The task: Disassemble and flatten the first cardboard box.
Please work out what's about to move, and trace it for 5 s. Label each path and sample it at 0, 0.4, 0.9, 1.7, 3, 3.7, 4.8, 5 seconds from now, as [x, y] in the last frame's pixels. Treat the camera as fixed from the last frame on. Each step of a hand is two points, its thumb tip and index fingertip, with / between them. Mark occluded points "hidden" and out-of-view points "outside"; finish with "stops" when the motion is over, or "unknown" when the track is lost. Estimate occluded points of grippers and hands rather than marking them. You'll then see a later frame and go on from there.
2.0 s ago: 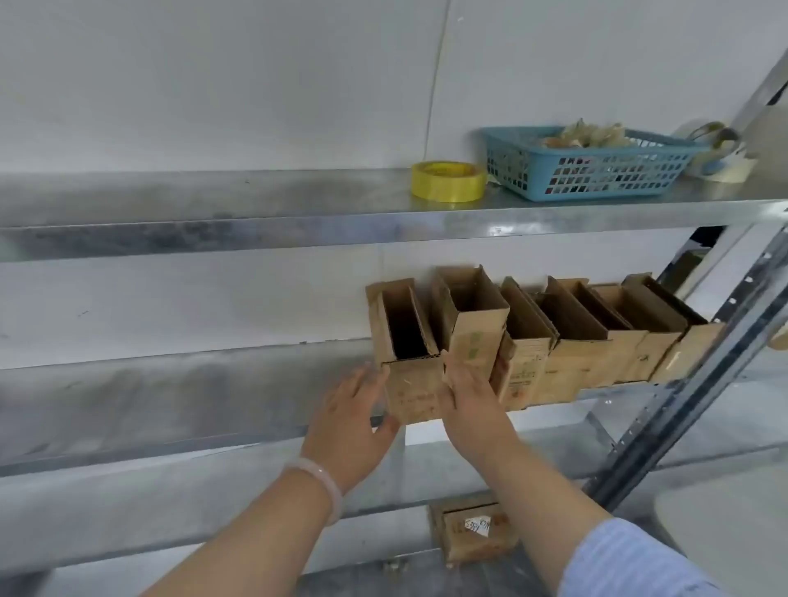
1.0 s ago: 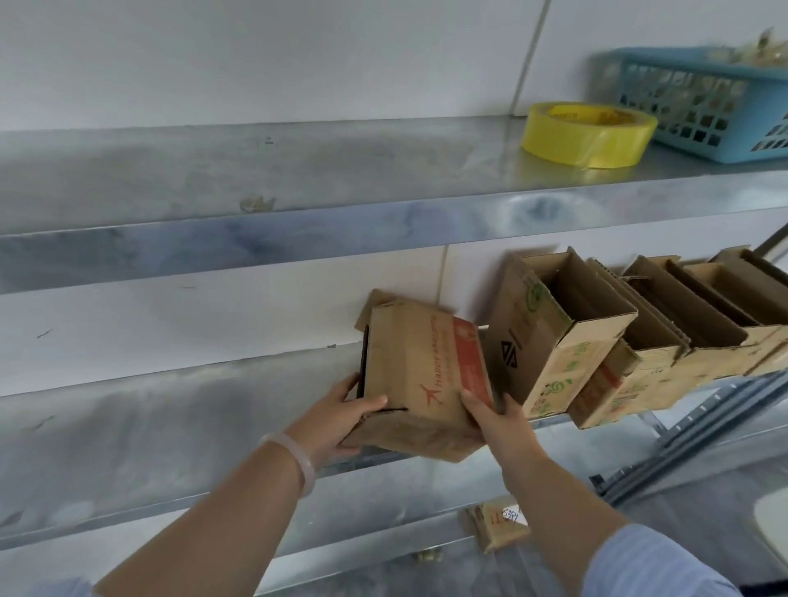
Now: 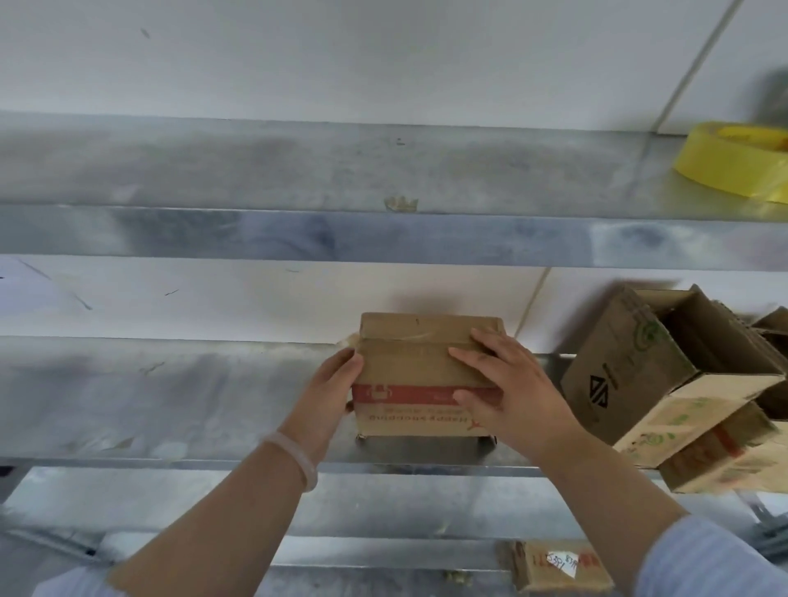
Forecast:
cardboard box with red stripe: [426, 374] [420, 376] [419, 378] [416, 393] [423, 391] [416, 396] [423, 393] [422, 392]
crumpled strip of brown packing tape: hidden hidden hidden hidden [379, 370] [413, 356] [385, 358] [382, 359]
left hand: [360, 352]/[382, 347] [351, 337]/[353, 340] [350, 352]/[357, 350] [349, 354]/[346, 367] [381, 387]/[375, 344] [377, 388]/[377, 350] [395, 376]/[389, 357] [395, 378]/[387, 355]
right hand: [456, 389]/[451, 345] [443, 375]/[441, 341] [428, 388]/[428, 345] [397, 397]/[396, 362] [386, 353]/[386, 361] [430, 327]/[429, 334] [396, 331]/[397, 341] [393, 327]/[392, 335]

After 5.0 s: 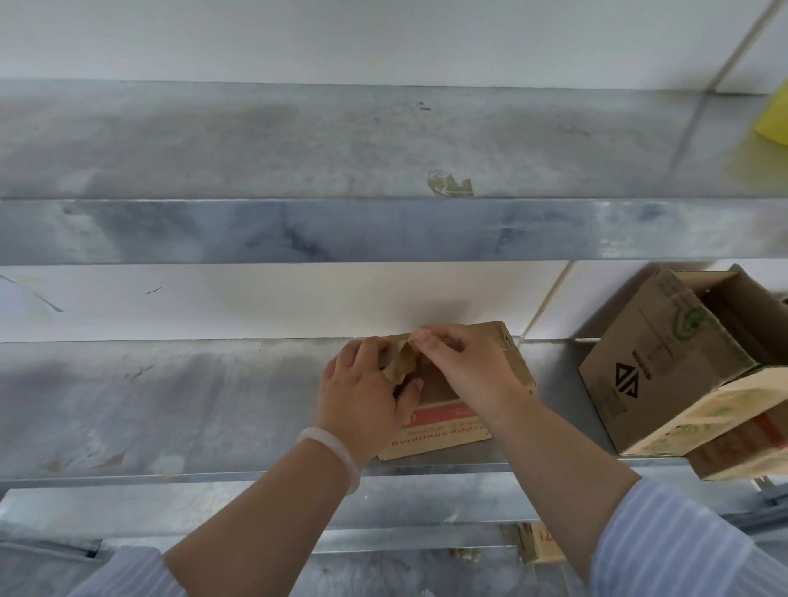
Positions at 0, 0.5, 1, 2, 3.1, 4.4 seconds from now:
crumpled strip of brown packing tape: [401, 361] [415, 367] [421, 358] [457, 351] [435, 351] [469, 354]
left hand: [415, 379]/[402, 352] [414, 381]/[406, 373] [423, 380]/[409, 336] [421, 380]/[409, 335] [433, 379]/[423, 352] [448, 378]/[437, 335]
right hand: [413, 324]/[409, 332] [419, 338]/[421, 340] [416, 364]/[435, 370] [469, 343]/[471, 333] [444, 353]/[450, 359] [467, 354]/[478, 356]

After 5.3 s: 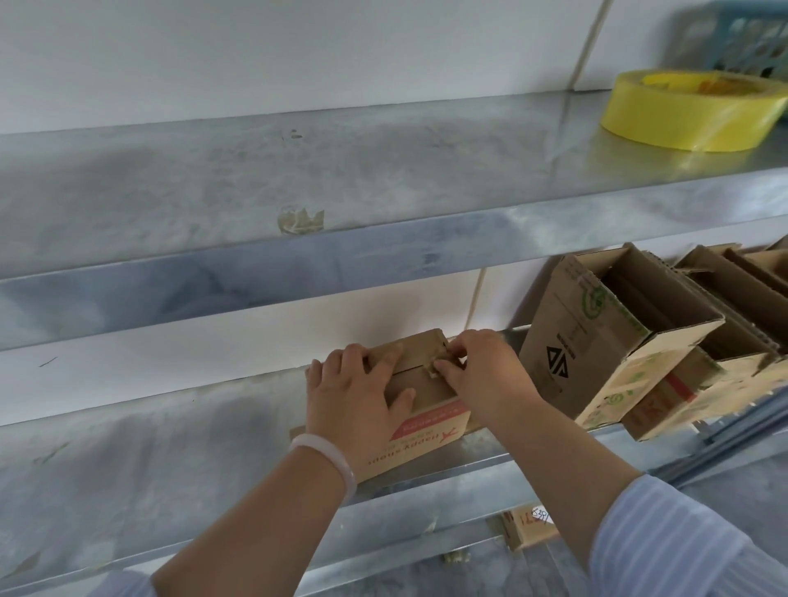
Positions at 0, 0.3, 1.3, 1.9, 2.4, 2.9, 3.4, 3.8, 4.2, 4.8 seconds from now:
cardboard box with red stripe: [392, 406] [402, 405] [409, 395] [409, 396] [408, 395] [408, 397] [413, 390] [414, 397] [418, 397] [387, 403]
crumpled strip of brown packing tape: [437, 362] [456, 350] [458, 355] [462, 349] [452, 364] [454, 365] [452, 368] [494, 410] hidden hidden
left hand: [411, 385]/[397, 347] [411, 382]/[396, 348] [432, 370]/[405, 334] [431, 369]/[405, 333] [454, 395]/[405, 336] [451, 393]/[402, 337] [444, 397]/[406, 332] [453, 396]/[415, 338] [458, 397]/[419, 341] [301, 393]/[298, 388]
right hand: [435, 358]/[444, 352] [468, 340]/[472, 343] [463, 341]/[467, 337] [461, 339]/[452, 341] [456, 373]/[448, 362] [454, 359]/[454, 365] [446, 362]/[452, 357] [489, 402]/[492, 389] [506, 346]/[498, 347] [454, 357]/[450, 357]

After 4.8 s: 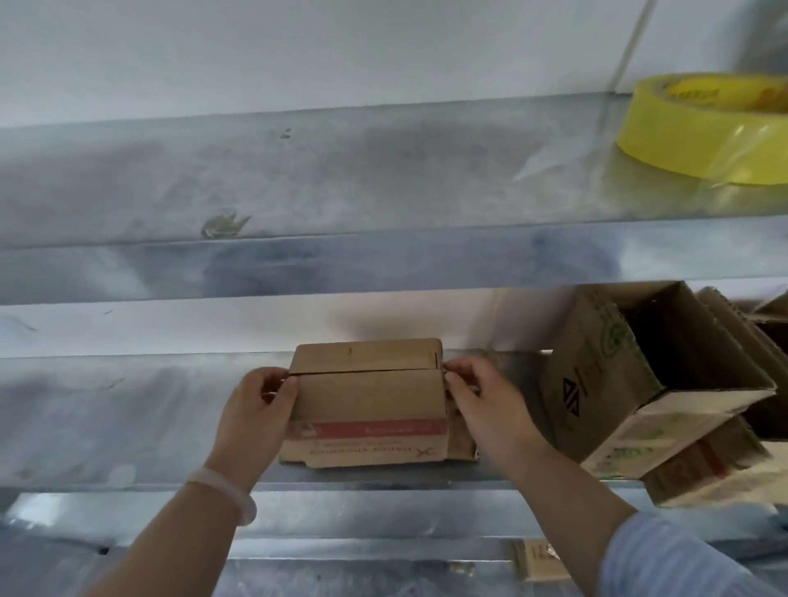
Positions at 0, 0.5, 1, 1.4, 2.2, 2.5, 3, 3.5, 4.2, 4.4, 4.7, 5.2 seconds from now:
cardboard box with red stripe: [369, 404] [354, 403] [357, 402] [356, 391] [369, 442] [357, 442] [358, 444] [349, 445] [344, 446] [345, 445] [341, 436] [345, 420]
left hand: [291, 378]/[290, 373] [269, 387]/[290, 374] [324, 427]/[304, 356] [310, 405]/[301, 350] [325, 473]/[332, 427] [353, 478]/[332, 413] [353, 467]/[332, 387] [339, 435]/[337, 400] [305, 469]/[310, 426] [308, 473]/[307, 430] [316, 465]/[318, 423] [335, 448]/[324, 406]
right hand: [447, 371]/[443, 370] [426, 362]/[412, 369] [384, 409]/[410, 365] [390, 383]/[411, 335] [426, 456]/[445, 417] [410, 461]/[423, 407] [367, 452]/[381, 383] [367, 434]/[374, 387] [380, 476]/[393, 413] [375, 470]/[388, 415] [355, 475]/[373, 418] [347, 447]/[360, 403]

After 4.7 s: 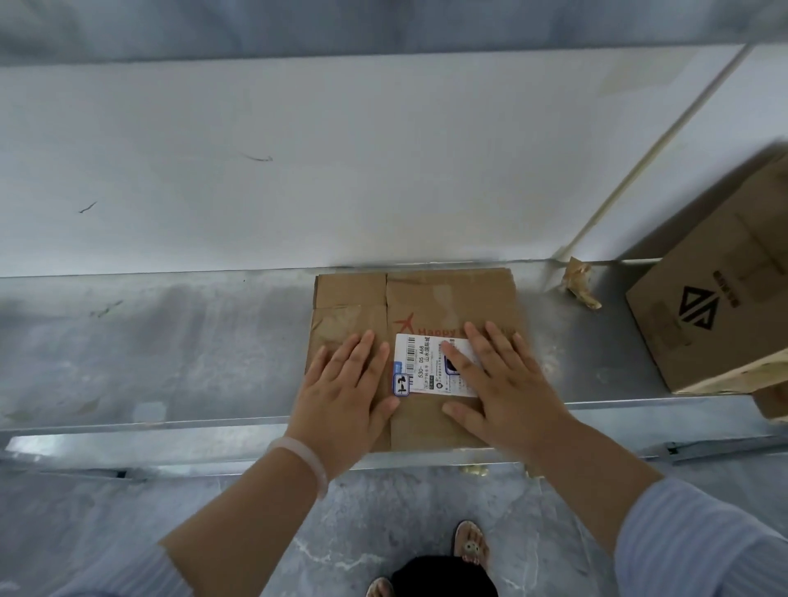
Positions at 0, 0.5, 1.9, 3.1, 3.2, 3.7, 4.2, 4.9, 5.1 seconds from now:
cardboard box with red stripe: [416, 359] [416, 343] [415, 342] [92, 376] [64, 375] outside outside outside outside
left hand: [395, 392]/[381, 346] [411, 373]/[382, 326] [362, 369]/[330, 323] outside outside outside outside [49, 443]/[89, 356] [259, 536]/[305, 430]
right hand: [443, 401]/[447, 338] [427, 372]/[428, 322] [471, 359]/[508, 314] [71, 420]/[125, 344] [39, 424]/[87, 346] outside outside [70, 535]/[134, 455] outside

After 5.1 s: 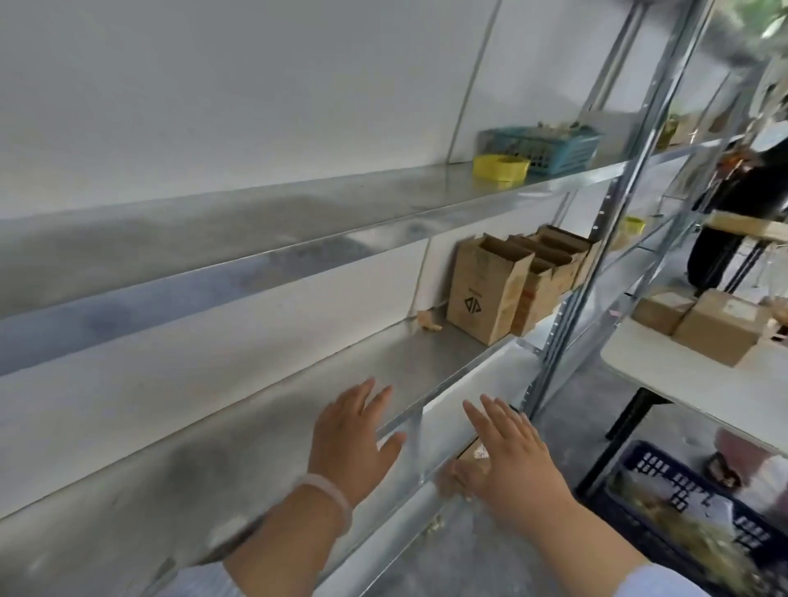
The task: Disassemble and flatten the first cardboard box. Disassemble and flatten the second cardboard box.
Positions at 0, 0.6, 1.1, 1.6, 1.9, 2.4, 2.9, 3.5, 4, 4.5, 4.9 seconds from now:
cardboard box with green print: [488, 289] [488, 289] [491, 284] [468, 279] [456, 306] [438, 325] [432, 317] [437, 308] [423, 317] [434, 341] [429, 350]
left hand: [401, 428]/[390, 382] [502, 327]/[487, 300] [515, 269]/[481, 255] [493, 247]/[463, 255] [469, 290]/[458, 289] [440, 328]/[436, 330] [437, 327]/[406, 320] [442, 278]/[423, 278] [404, 305]/[400, 289] [405, 342]/[398, 324] [426, 340]/[403, 324]
right hand: [453, 452]/[467, 392] [524, 344]/[537, 309] [525, 269]/[543, 244] [509, 303]/[499, 267] [502, 303]/[490, 285] [491, 297]/[484, 291] [491, 293]/[480, 267] [476, 293]/[463, 260] [470, 281]/[449, 262] [465, 328]/[444, 310] [453, 344]/[429, 323]

